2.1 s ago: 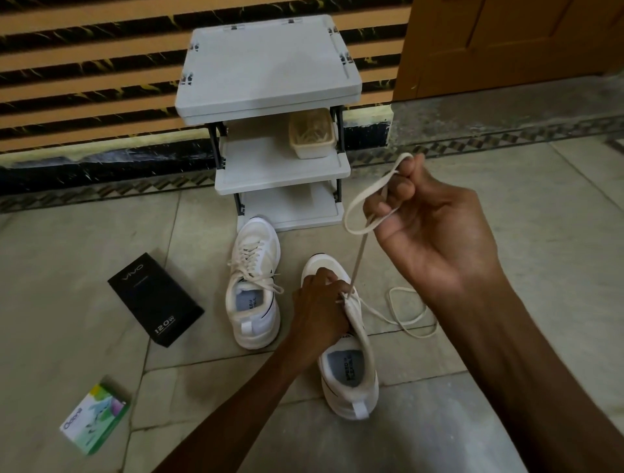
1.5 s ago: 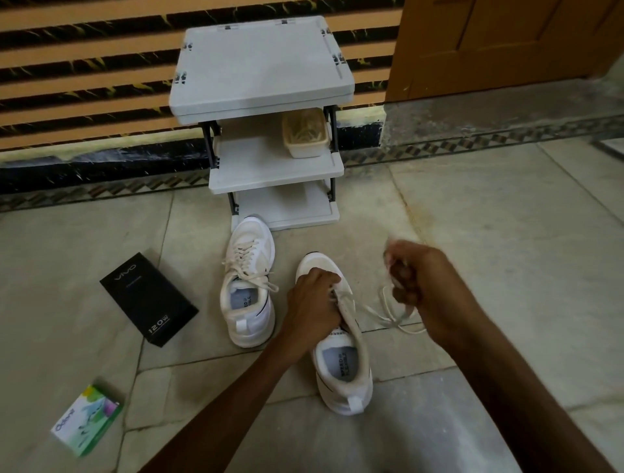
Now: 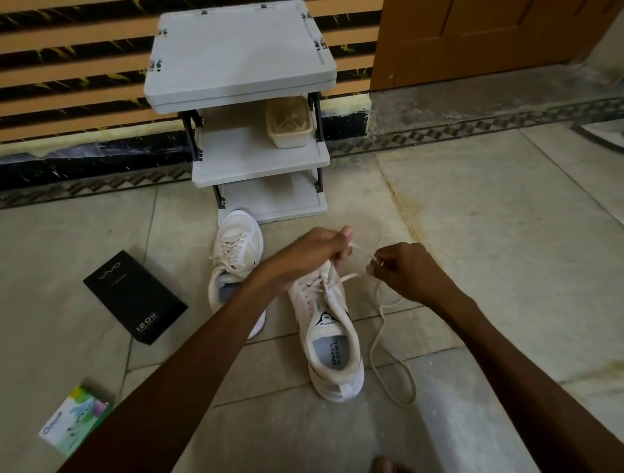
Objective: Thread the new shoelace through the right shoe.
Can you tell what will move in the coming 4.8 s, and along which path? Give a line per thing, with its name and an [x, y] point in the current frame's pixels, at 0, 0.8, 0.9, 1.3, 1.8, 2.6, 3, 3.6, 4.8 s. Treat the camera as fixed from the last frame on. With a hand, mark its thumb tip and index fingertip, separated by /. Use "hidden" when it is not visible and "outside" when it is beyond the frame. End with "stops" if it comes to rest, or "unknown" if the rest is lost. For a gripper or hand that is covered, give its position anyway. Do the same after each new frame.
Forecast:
white shoelace: [376, 288] [357, 279] [361, 282] [353, 256] [348, 275] [353, 258] [349, 268] [327, 270] [326, 271]
left hand: [353, 226]/[346, 261] [360, 216]/[366, 230] [361, 229]/[365, 243] [313, 150]/[331, 172] [337, 178]/[347, 197] [321, 153]/[335, 182] [313, 255]/[297, 249] [297, 304]/[301, 299] [293, 297]/[303, 299]
right hand: [369, 265]/[377, 275] [357, 258]/[360, 238] [344, 250]/[347, 235] [361, 271]/[368, 287] [345, 269]/[352, 245] [364, 293]/[366, 302] [337, 281]/[336, 278] [314, 281]/[320, 290] [311, 292]/[313, 301]

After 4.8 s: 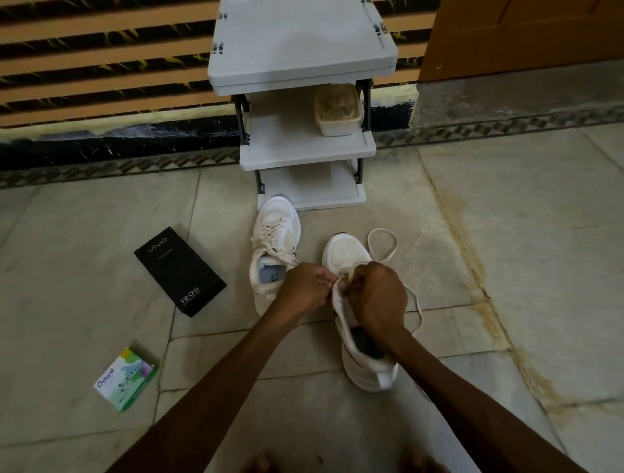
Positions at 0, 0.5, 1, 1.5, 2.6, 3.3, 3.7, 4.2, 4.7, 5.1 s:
white shoelace: [366, 261] [343, 273] [352, 272] [344, 240] [359, 278] [370, 283] [370, 275] [394, 258] [381, 254] [388, 223]
left hand: [331, 285]/[341, 287] [292, 227]/[292, 233] [325, 257]/[336, 259] [324, 148]/[321, 165] [348, 277]/[358, 285] [361, 278]/[355, 279] [357, 282]/[362, 275] [359, 290]/[364, 271] [359, 287]/[367, 271] [361, 294]/[369, 274]
right hand: [350, 281]/[351, 290] [342, 294]/[353, 272] [344, 292]/[366, 273] [343, 295]/[365, 275] [364, 289]/[368, 293] [360, 294]/[364, 286] [371, 290]/[370, 287] [429, 202]/[427, 197] [388, 229]/[389, 239] [431, 130]/[429, 149]

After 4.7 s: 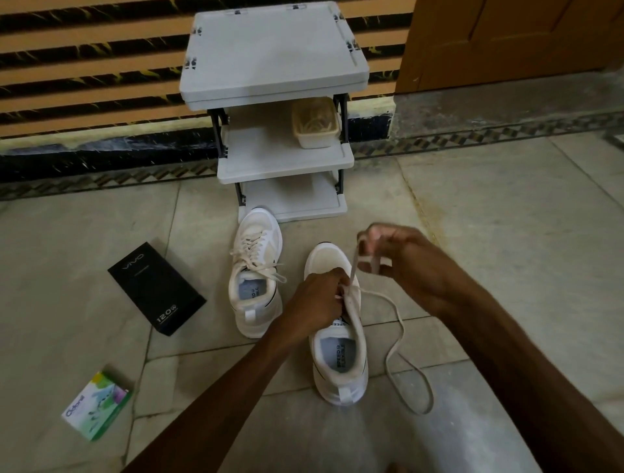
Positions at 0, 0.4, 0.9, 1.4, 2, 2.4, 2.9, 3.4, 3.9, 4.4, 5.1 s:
white shoelace: [357, 268] [359, 240] [361, 241] [373, 300] [381, 277] [371, 259] [372, 263] [375, 265] [340, 280] [336, 279] [329, 281]
left hand: [340, 300]/[348, 283] [343, 307]/[350, 285] [341, 301]/[341, 274] [333, 291]/[339, 278] [357, 259]/[357, 265] [344, 204]/[349, 207] [336, 206]/[345, 205] [339, 261]/[345, 260] [319, 311]/[321, 302] [315, 309]/[317, 297] [286, 269]/[284, 264]
right hand: [363, 242]/[364, 253] [396, 147]/[394, 167] [398, 158]/[399, 165] [376, 291]/[388, 291] [363, 236]/[369, 262] [388, 306]/[397, 300] [398, 306]/[408, 309] [373, 266]/[371, 265] [335, 292]/[346, 293] [331, 291]/[335, 292] [324, 297]/[329, 285]

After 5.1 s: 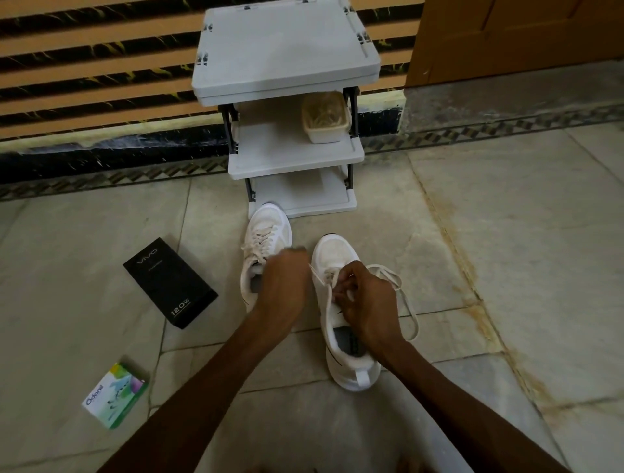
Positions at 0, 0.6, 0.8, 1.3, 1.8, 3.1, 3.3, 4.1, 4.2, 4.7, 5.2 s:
white shoelace: [339, 275] [339, 276] [328, 259] [334, 246] [358, 287] [376, 280] [397, 264] [374, 242] [372, 248] [379, 287] [382, 285]
left hand: [297, 263]/[295, 258] [319, 287]/[318, 288] [313, 228]/[318, 219] [340, 184]/[339, 173] [345, 290]/[352, 294] [350, 302]/[351, 306] [350, 299]/[353, 294] [361, 297]/[353, 277] [360, 298]/[355, 277] [343, 295]/[339, 272] [344, 295]/[339, 274]
right hand: [335, 291]/[339, 279] [335, 296]/[356, 279] [339, 294]/[361, 280] [336, 290]/[355, 281] [363, 296]/[364, 297] [389, 263]/[379, 261] [462, 186]/[462, 177] [384, 206]/[388, 208] [381, 208]/[383, 219] [413, 289]/[414, 280] [393, 313]/[392, 313]

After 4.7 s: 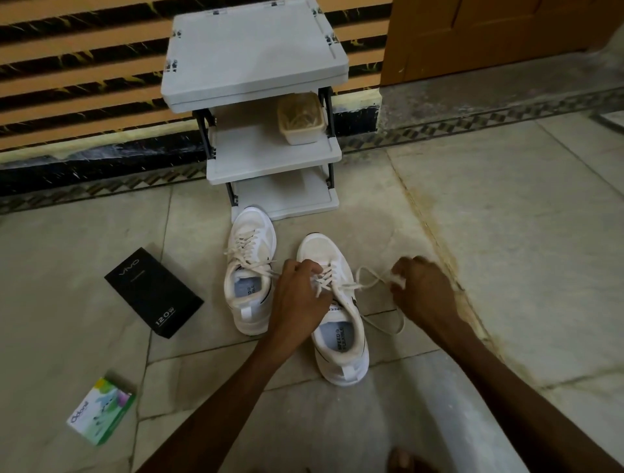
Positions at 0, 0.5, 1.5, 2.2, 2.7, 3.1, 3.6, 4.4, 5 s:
white shoelace: [363, 283] [365, 281] [323, 278] [314, 278] [305, 276] [322, 276] [319, 278] [316, 283] [312, 275]
left hand: [327, 293]/[322, 271] [328, 293]/[322, 273] [310, 299]/[305, 277] [315, 293]/[314, 281] [239, 216]/[236, 199] [307, 264]/[326, 248] [310, 283]/[305, 291] [281, 239]/[286, 242] [271, 256]/[259, 248]
right hand: [395, 283]/[396, 275] [377, 307]/[376, 308] [326, 289]/[326, 286] [324, 292]/[324, 280] [321, 314]/[338, 273] [326, 293]/[339, 282] [321, 298]/[337, 286] [327, 314]/[355, 274] [335, 316]/[364, 274]

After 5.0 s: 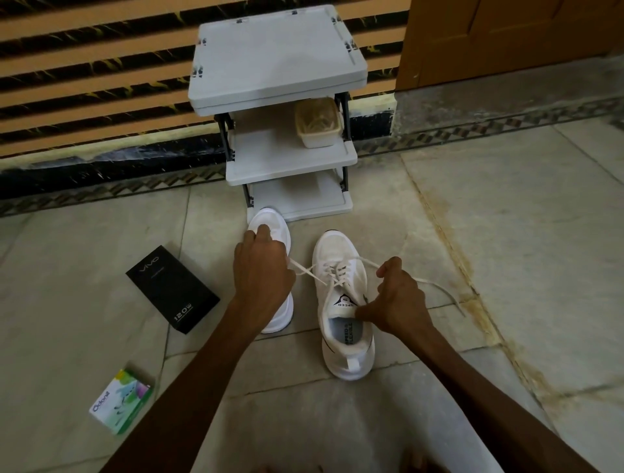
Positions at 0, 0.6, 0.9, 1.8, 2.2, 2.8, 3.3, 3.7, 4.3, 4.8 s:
white shoelace: [327, 275] [339, 275] [340, 276] [344, 268] [343, 267] [348, 269] [363, 268] [343, 271] [337, 272] [340, 252]
left hand: [287, 256]/[276, 247] [341, 285]/[341, 272] [337, 282]/[339, 274] [345, 271]/[338, 276] [338, 287]/[338, 275] [337, 290]/[337, 277] [338, 289]/[336, 272] [328, 276]/[330, 281] [324, 257]/[329, 282] [338, 235]/[347, 264]
right hand: [349, 316]/[379, 276] [342, 300]/[349, 281] [351, 303]/[349, 283] [347, 305]/[342, 280] [341, 291]/[339, 277] [358, 232]/[352, 257] [368, 173]/[353, 196] [352, 269]/[364, 254] [349, 291]/[349, 274] [334, 232]/[333, 242]

